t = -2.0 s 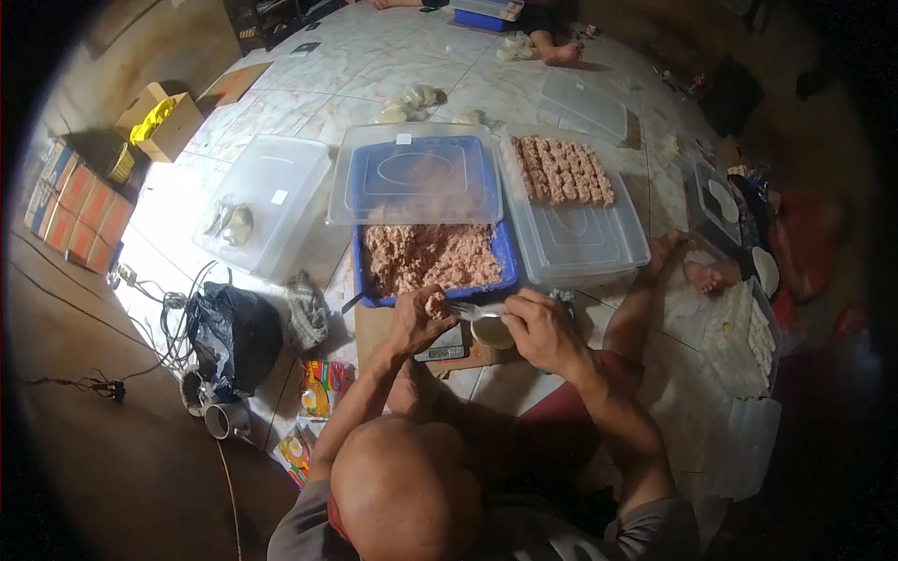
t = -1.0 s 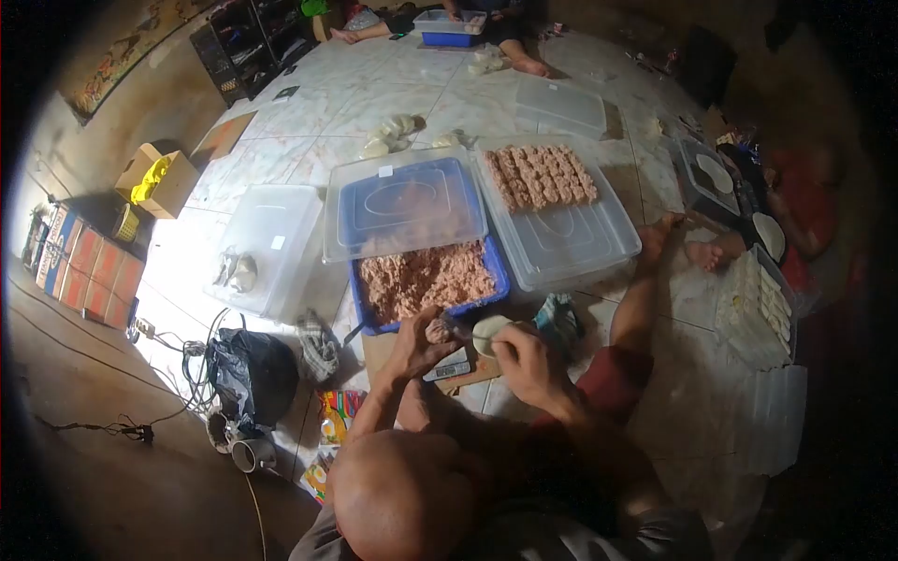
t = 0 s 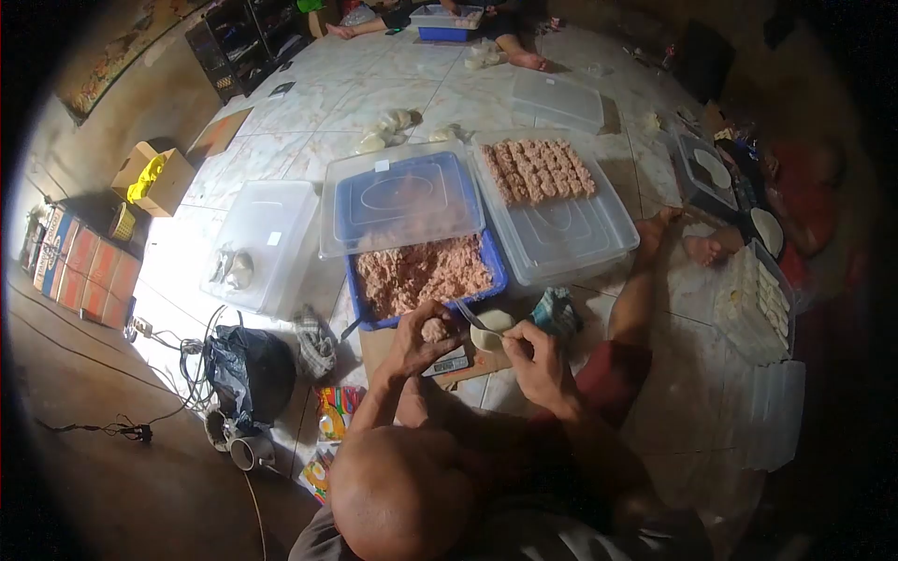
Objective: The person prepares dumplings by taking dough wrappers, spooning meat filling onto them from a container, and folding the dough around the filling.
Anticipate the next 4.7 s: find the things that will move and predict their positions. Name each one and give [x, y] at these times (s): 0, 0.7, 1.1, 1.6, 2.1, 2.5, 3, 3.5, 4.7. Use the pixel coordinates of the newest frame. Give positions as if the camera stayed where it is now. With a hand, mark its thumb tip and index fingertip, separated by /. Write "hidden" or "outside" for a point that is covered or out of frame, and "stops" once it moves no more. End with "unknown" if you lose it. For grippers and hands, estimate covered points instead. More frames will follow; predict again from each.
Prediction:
metal fork: [483, 327] [453, 286] [477, 254] [477, 254] [447, 266] [417, 266] [433, 256] [439, 267] [448, 304]
meat-filled dumpling: [435, 330] [437, 317] [530, 231] [520, 214] [512, 209] stops
dumpling wrapper with meat filling: hidden hidden hidden [496, 328] [490, 329] [458, 349] [458, 366] [445, 375] [391, 312]
left hand: [459, 338]/[453, 321] [460, 331]/[444, 309] [486, 335]/[482, 311] [491, 361]/[492, 340] [491, 344]/[485, 331] [462, 363]/[443, 356] [458, 371]/[444, 365] [442, 368]/[446, 362] [338, 297]/[381, 268]
right hand: [500, 342]/[500, 342] [461, 297]/[463, 274] [528, 236]/[532, 216] [518, 221]/[526, 184] [449, 248]/[452, 243] [434, 258]/[430, 255] [436, 269]/[436, 271] [447, 279]/[443, 280] [480, 322]/[470, 301]

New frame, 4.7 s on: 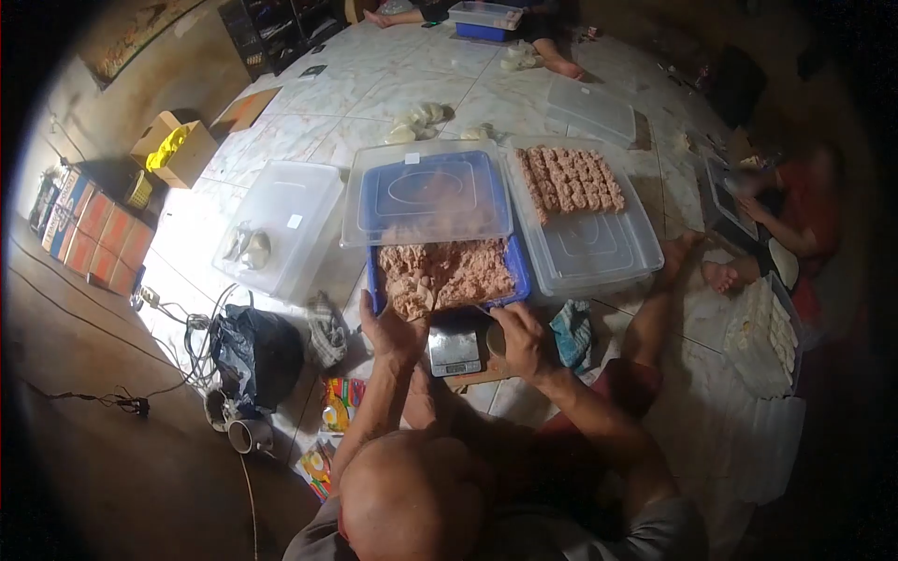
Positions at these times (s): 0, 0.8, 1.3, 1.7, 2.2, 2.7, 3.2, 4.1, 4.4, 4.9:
metal fork: [470, 307] [476, 314] [480, 319] [475, 343] [492, 331] [491, 315] [490, 350] [477, 358] [491, 351] [499, 356]
dumpling wrapper with meat filling: [411, 310] [429, 371] [450, 343] [454, 340] [458, 345] [442, 334] [438, 326] stops
left hand: [358, 289]/[405, 264] [388, 345]/[433, 348] [404, 306]/[465, 314] [410, 302]/[465, 303] [427, 307]/[474, 321] [465, 345]/[461, 330] [473, 333]/[457, 322] [482, 331]/[461, 307] [468, 340]/[448, 311] [475, 350]/[453, 314]
right hand: [501, 329]/[494, 307] [452, 286]/[446, 290] [507, 315]/[496, 313] [496, 351]/[491, 344] [501, 343]/[505, 338] [502, 328]/[493, 324] [501, 362]/[494, 361] [479, 360]/[475, 356] [501, 366]/[499, 368] [506, 372]/[501, 373]

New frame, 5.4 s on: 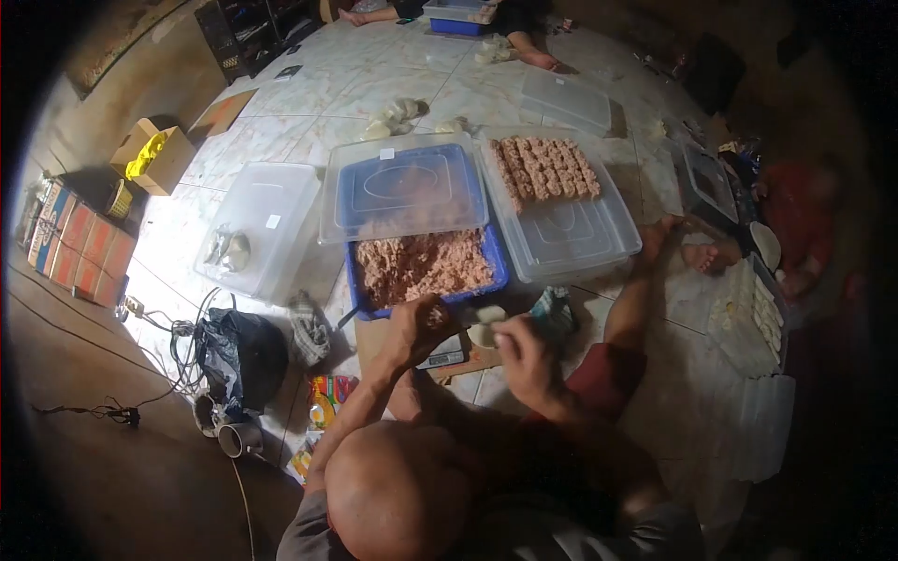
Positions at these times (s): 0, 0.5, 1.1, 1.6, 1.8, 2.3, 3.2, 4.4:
metal fork: [483, 327] [493, 321] [478, 299] [475, 344] [491, 319] [472, 330] [486, 273] [454, 244]
dumpling wrapper with meat filling: [435, 316] [423, 317] [434, 327] [439, 333] [448, 325] [441, 319] [538, 215] [522, 221]
dumpling wrapper with meat filling: hidden hidden hidden hidden hidden hidden [496, 323] [456, 368]
left hand: [463, 327]/[442, 307] [456, 336]/[444, 311] [454, 333]/[439, 316] [462, 347]/[451, 322] [468, 342]/[456, 324] [460, 331]/[447, 312] [486, 352]/[485, 328] [463, 360]/[460, 356]
right hand: [508, 333]/[504, 327] [516, 337]/[514, 335] [494, 315]/[494, 309] [498, 352]/[498, 347] [516, 335]/[516, 332] [495, 334]/[494, 332] [535, 221]/[553, 180] [460, 253]/[463, 252]

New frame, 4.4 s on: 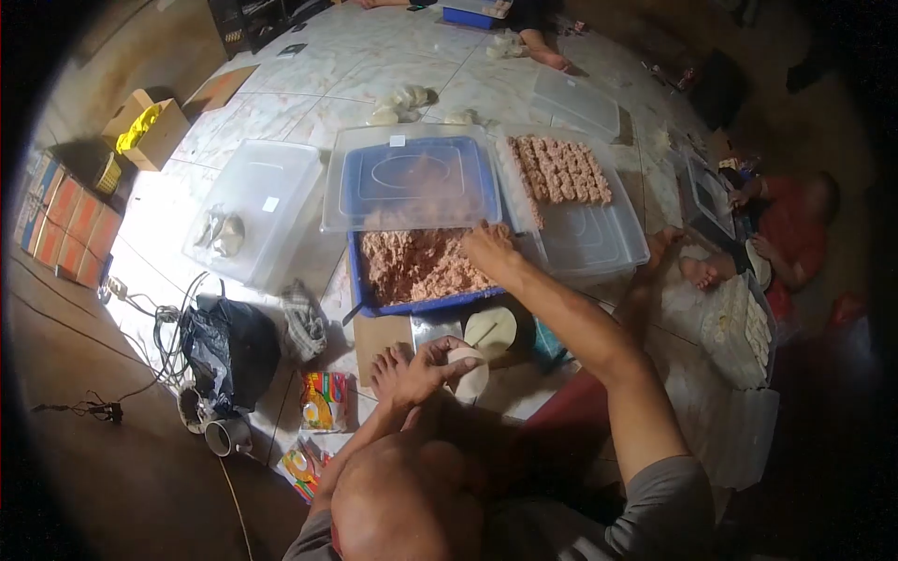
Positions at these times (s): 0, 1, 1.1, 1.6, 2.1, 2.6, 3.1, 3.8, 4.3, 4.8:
metal fork: [464, 241] hidden hidden [467, 284] [456, 324] [450, 309] [443, 294] [457, 320] [458, 319] [475, 281]
dumpling wrapper with meat filling: [469, 373] [431, 354] [432, 355] [430, 294] [382, 323] [393, 360] [421, 320] [425, 312] [412, 315] [409, 325]
left hand: [477, 365]/[472, 360] [417, 344]/[428, 335] [419, 342]/[438, 335] [369, 273]/[429, 265] [326, 315]/[370, 290] [352, 341]/[391, 337] [366, 301]/[419, 298] [384, 286]/[435, 272] [383, 281]/[432, 276] [367, 297]/[414, 294]
right hand: [471, 251]/[474, 250] [441, 278]/[439, 278] [438, 281]/[438, 282] [479, 297]/[474, 289] [481, 331]/[470, 320] [435, 284]/[437, 285] [465, 308]/[457, 293] [471, 343]/[462, 338] [486, 330]/[478, 319] [485, 302]/[486, 309]

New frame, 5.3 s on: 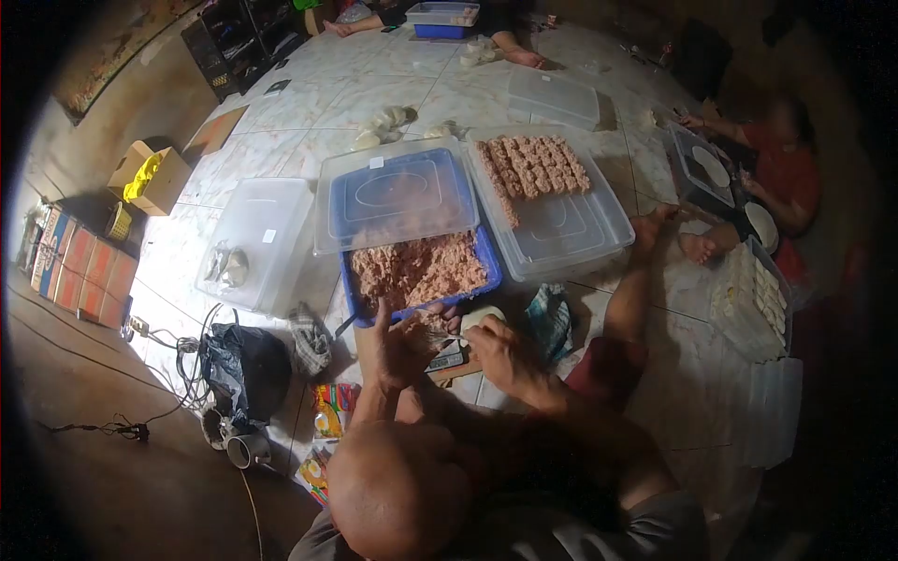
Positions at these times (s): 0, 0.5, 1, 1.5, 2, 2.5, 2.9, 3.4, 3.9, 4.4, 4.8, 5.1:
metal fork: [450, 337] [466, 300] [481, 305] [475, 306] [479, 327] [478, 337] [457, 350] [463, 337] [459, 347] [454, 321] [453, 313] [460, 324]
dumpling wrapper with meat filling: [422, 337] [434, 333] [415, 325] [411, 323] [417, 326] [409, 319] [423, 323] [419, 309] [424, 310] [421, 321] stops
left hand: [384, 297]/[438, 307] [388, 295]/[424, 289] [444, 321]/[437, 294] [427, 329]/[421, 305] [448, 334]/[422, 312] [439, 323]/[416, 298] [458, 333]/[439, 312] [450, 324]/[429, 303] [465, 331]/[436, 308] [440, 328]/[429, 318] [434, 335]/[425, 312] [435, 342]/[425, 318]
right hand: [479, 337]/[476, 331] [458, 330]/[458, 318] [486, 318]/[478, 311] [480, 322]/[468, 322] [485, 344]/[485, 354] [489, 352]/[487, 361] [460, 353]/[457, 355] [471, 347]/[471, 349] [458, 353]/[457, 345] [476, 335]/[470, 330] stops

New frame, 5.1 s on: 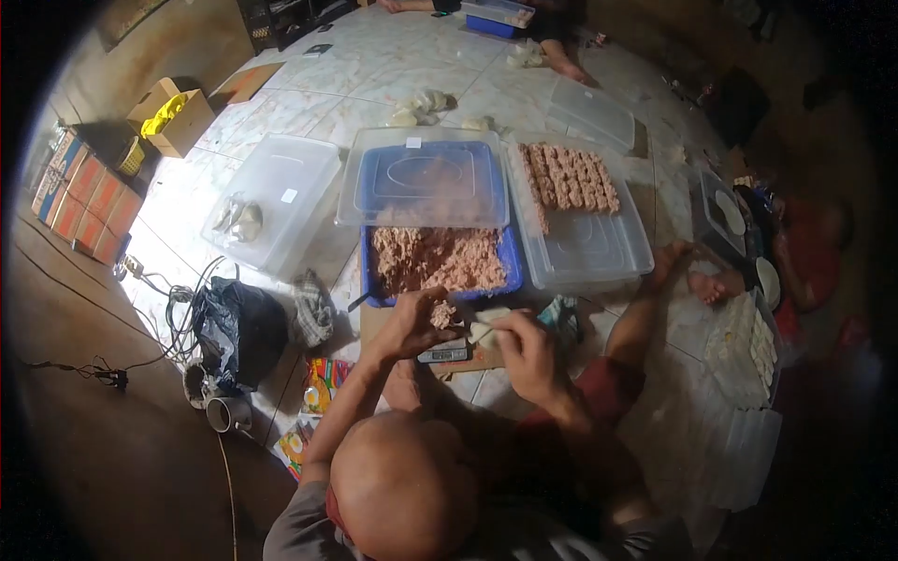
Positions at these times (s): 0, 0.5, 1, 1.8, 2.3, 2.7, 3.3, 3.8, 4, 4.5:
metal fork: [478, 321] [463, 323] [472, 331] [469, 332] [485, 256] [485, 256] [485, 256] [485, 256] [485, 256] [460, 238]
dumpling wrapper with meat filling: [443, 316] [446, 315] [443, 312] [451, 319] [467, 295] [570, 237] [559, 249] [548, 247] stops
left hand: [453, 335]/[445, 309] [465, 331]/[455, 308] [455, 325]/[451, 304] [461, 337]/[453, 310] [461, 317]/[458, 290] [492, 333]/[488, 320] [495, 347]/[491, 343] [492, 348]/[488, 337] [480, 347]/[482, 321] [459, 347]/[458, 323]
right hand: [503, 330]/[497, 325] [501, 327]/[495, 324] [496, 336]/[495, 331] [499, 341]/[493, 336] [463, 293]/[472, 270] [563, 242]/[570, 213] [556, 265]/[564, 240] [549, 256]/[557, 239] [543, 219]/[549, 217] [483, 242]/[477, 241]

